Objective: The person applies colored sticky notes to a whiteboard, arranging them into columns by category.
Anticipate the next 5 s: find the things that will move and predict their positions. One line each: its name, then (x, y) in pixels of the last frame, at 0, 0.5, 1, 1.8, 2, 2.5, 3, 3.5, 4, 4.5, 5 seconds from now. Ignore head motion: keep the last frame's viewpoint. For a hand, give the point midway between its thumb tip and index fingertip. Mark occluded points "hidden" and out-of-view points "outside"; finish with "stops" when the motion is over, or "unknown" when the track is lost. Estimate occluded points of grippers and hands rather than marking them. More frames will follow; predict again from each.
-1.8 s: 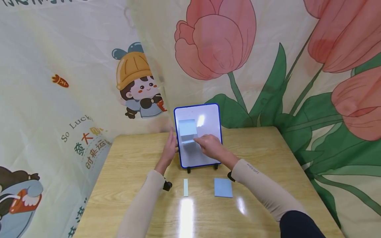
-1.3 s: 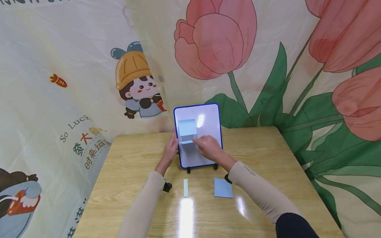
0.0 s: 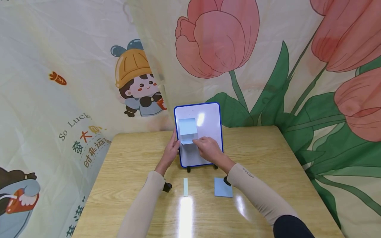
right hand: (193, 144) (193, 147) (193, 150) (193, 152) (193, 152) (192, 152) (187, 153) (184, 151) (186, 152) (190, 151) (195, 150)

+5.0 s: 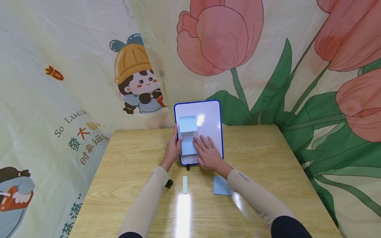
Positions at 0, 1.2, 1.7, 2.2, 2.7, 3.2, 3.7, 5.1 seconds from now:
left hand: (177, 131) (177, 131) (177, 131) (176, 131) (176, 133) (175, 142) (172, 158) (174, 183)
right hand: (194, 148) (191, 150) (195, 149) (194, 152) (185, 163) (178, 180) (180, 193) (184, 193)

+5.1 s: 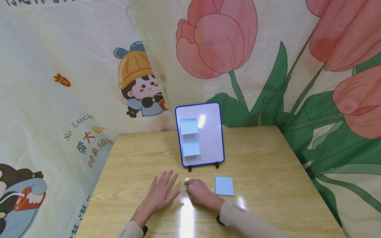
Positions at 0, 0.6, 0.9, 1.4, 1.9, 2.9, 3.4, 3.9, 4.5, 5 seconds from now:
pale green sticky note strip: (187, 184) (187, 186) (188, 183) (187, 182) (187, 182) (187, 184) (188, 180) (188, 179) (188, 177) (190, 172)
left hand: (176, 184) (182, 200) (188, 202) (190, 200) (186, 198) stops
right hand: (186, 193) (184, 190) (184, 189) (183, 188) (183, 187) (184, 182) (185, 176) (187, 176) (187, 174) (190, 167)

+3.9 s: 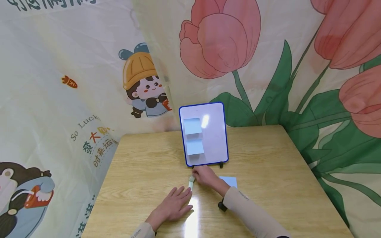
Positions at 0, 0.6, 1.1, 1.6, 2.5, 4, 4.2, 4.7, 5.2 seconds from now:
pale green sticky note strip: (192, 178) (192, 176) (194, 171) (199, 169) (213, 153) (211, 120) (210, 118) (210, 122) (211, 123)
right hand: (191, 175) (191, 173) (194, 167) (199, 165) (211, 152) (213, 120) (213, 119) (211, 126) (211, 128)

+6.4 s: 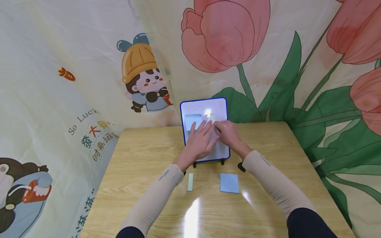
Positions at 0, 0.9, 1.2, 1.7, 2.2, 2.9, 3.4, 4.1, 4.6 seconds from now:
left hand: (215, 131) (216, 120) stops
right hand: (212, 127) (214, 127) (212, 126) (212, 124) (212, 123) (213, 134) (213, 129) (213, 129) (215, 139)

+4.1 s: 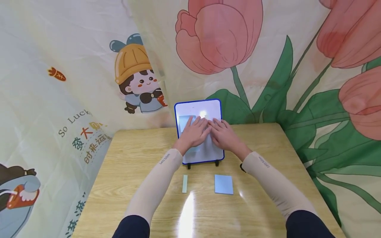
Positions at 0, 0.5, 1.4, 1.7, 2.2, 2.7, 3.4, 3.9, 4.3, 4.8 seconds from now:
right hand: (208, 130) (209, 141) (229, 152) (235, 158) (239, 165) (239, 169) (215, 178) (188, 185) (180, 194) (182, 198)

